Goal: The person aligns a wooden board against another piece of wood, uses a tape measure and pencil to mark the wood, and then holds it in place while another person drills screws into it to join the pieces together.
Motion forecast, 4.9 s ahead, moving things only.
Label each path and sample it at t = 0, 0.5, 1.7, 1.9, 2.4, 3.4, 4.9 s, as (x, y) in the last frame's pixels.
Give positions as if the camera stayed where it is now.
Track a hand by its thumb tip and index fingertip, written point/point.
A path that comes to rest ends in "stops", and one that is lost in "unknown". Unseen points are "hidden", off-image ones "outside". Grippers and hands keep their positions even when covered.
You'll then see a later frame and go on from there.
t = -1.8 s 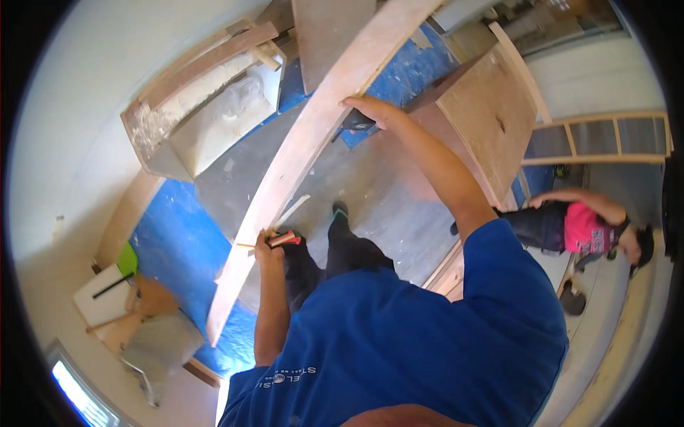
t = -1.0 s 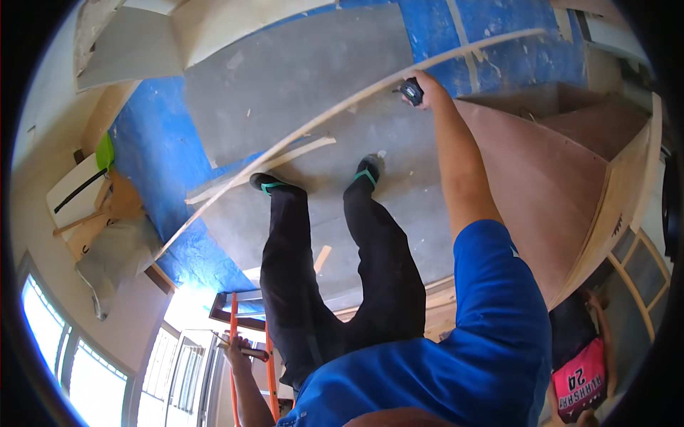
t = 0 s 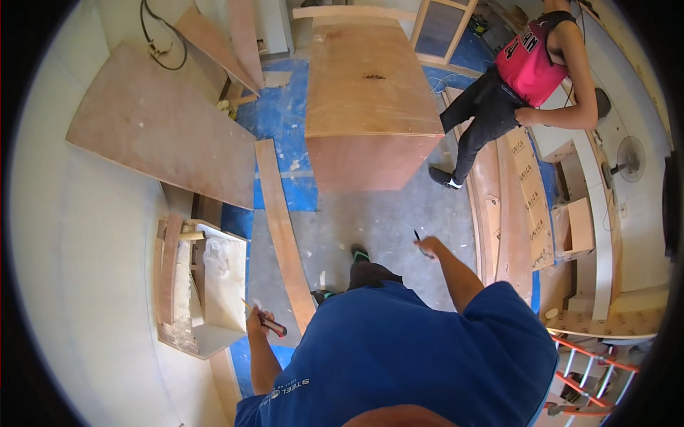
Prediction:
black tape measure: (424, 248) hidden (417, 86) stops
yellow pencil: (247, 305) hidden (347, 138) (385, 102) (386, 87) stops
red utility knife: (273, 326) (312, 262) (352, 177) (387, 143) (430, 194) (474, 228) (493, 272)
left hand: (254, 305)/(260, 312) (309, 241)/(311, 252) (342, 154)/(346, 163) (389, 120)/(391, 129) (388, 100)/(376, 100) (377, 183)/(377, 183) (462, 174)/(456, 174)
right hand: (411, 244)/(420, 251) (408, 277)/(415, 283) (402, 143)/(400, 145) (391, 138)/(391, 132) (427, 196)/(425, 198) (468, 226)/(468, 227) (508, 269)/(494, 268)

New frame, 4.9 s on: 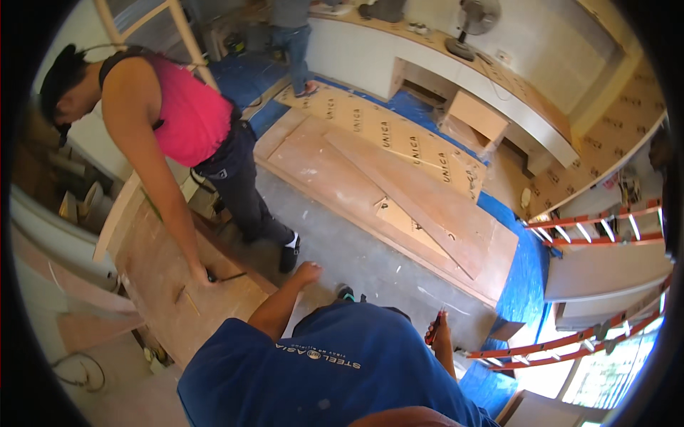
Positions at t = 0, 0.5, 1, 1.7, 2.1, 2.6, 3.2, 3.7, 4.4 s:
red utility knife: (434, 329) (424, 268) (440, 259) (405, 285) (366, 333) (307, 391) (270, 415) outside outside
left hand: (324, 271)/(320, 274) (301, 329)/(302, 340) (364, 366)/(364, 370) (376, 403)/(368, 403) (392, 411)/(397, 411) (315, 404)/(312, 401) (288, 414)/(285, 416) outside outside
right hand: (447, 311)/(433, 323) (423, 255)/(418, 267) (427, 259)/(430, 259) (394, 291)/(397, 287) (354, 337)/(357, 333) (290, 390)/(293, 388) (269, 364)/(272, 363) (331, 297)/(334, 297) (269, 377)/(271, 375)

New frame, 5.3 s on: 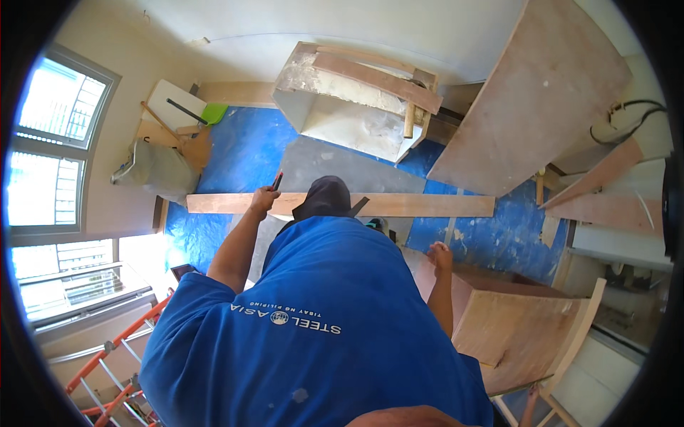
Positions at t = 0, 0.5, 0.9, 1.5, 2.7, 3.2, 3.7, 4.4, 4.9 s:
red utility knife: (277, 181) (270, 119) (287, 76) (285, 84) hidden hidden hidden hidden hidden
left hand: (278, 195)/(276, 194) (271, 132)/(270, 133) (295, 84)/(294, 81) (300, 70)/(298, 67) (374, 177)/(384, 185) (418, 224)/(417, 223) (466, 222)/(465, 222) (441, 204)/(438, 206) (504, 189)/(501, 191)
right hand: (434, 244)/(433, 242) (407, 275)/(406, 277) (369, 220)/(374, 221) (298, 252)/(298, 260) (311, 310)/(309, 307) (307, 305)/(305, 303) (389, 328)/(386, 327) (458, 342)/(458, 340) (503, 306)/(507, 316)

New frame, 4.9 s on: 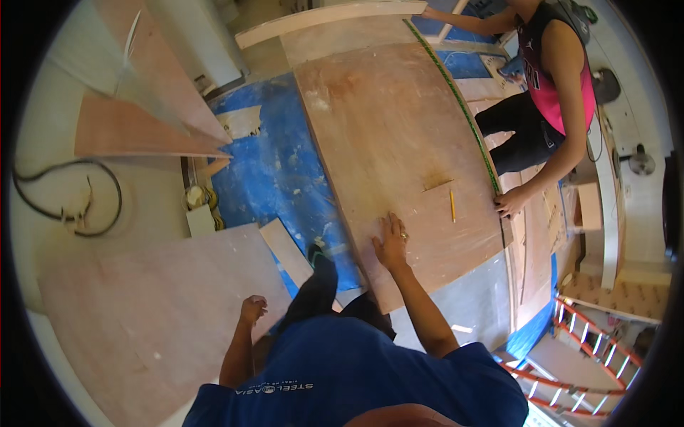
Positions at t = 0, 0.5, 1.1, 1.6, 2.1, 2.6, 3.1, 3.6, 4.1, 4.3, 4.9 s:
left hand: (262, 302)/(265, 302) (231, 271)/(233, 270) (217, 158)/(218, 161) (257, 50)/(258, 36) (292, 23)/(296, 10) (299, 31)/(308, 19) (301, 31)/(308, 22) (300, 30)/(305, 24) stops
right hand: (375, 239)/(384, 220) (357, 223)/(367, 204) (308, 130)/(313, 115) (329, 117)/(338, 111) (308, 120)/(318, 123) (293, 133)/(301, 135) (321, 149)/(331, 151) (324, 150)/(337, 157) (323, 151)/(335, 155) (324, 151)/(334, 156) (389, 136)/(401, 145)

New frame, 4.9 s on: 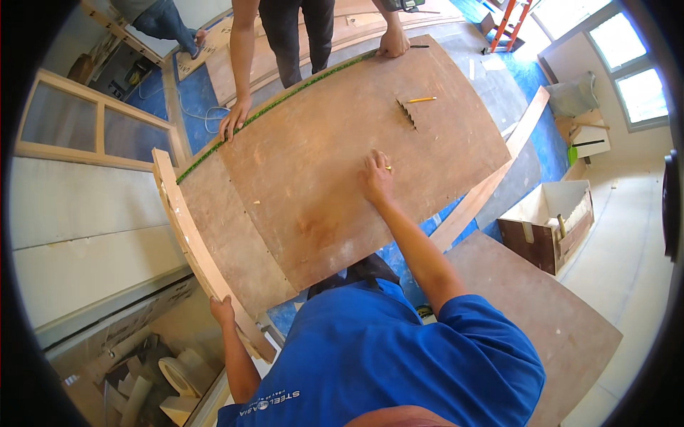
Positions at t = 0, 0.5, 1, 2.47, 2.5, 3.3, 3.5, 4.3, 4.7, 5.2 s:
narrow wooden guide board: (196, 254) (195, 250) (197, 252) (194, 259) (195, 260) (193, 255) (191, 252) (191, 244) (189, 241) (193, 248)
left hand: (227, 297)/(219, 295) (226, 300)/(219, 298) (228, 299)/(221, 297) (229, 285)/(220, 284) (229, 285)/(220, 284) (227, 284)/(216, 281) stops
right hand: (362, 172)/(368, 158) (351, 167)/(358, 152) (349, 167)/(358, 153) (360, 231)/(387, 196) stops

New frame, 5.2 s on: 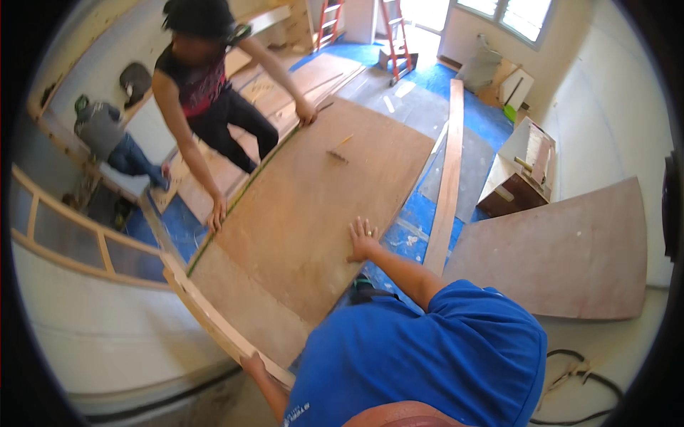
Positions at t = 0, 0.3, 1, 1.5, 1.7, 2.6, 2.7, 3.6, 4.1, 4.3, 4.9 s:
narrow wooden guide board: (214, 323) (220, 331) (220, 332) (219, 335) (217, 332) (224, 336) stops

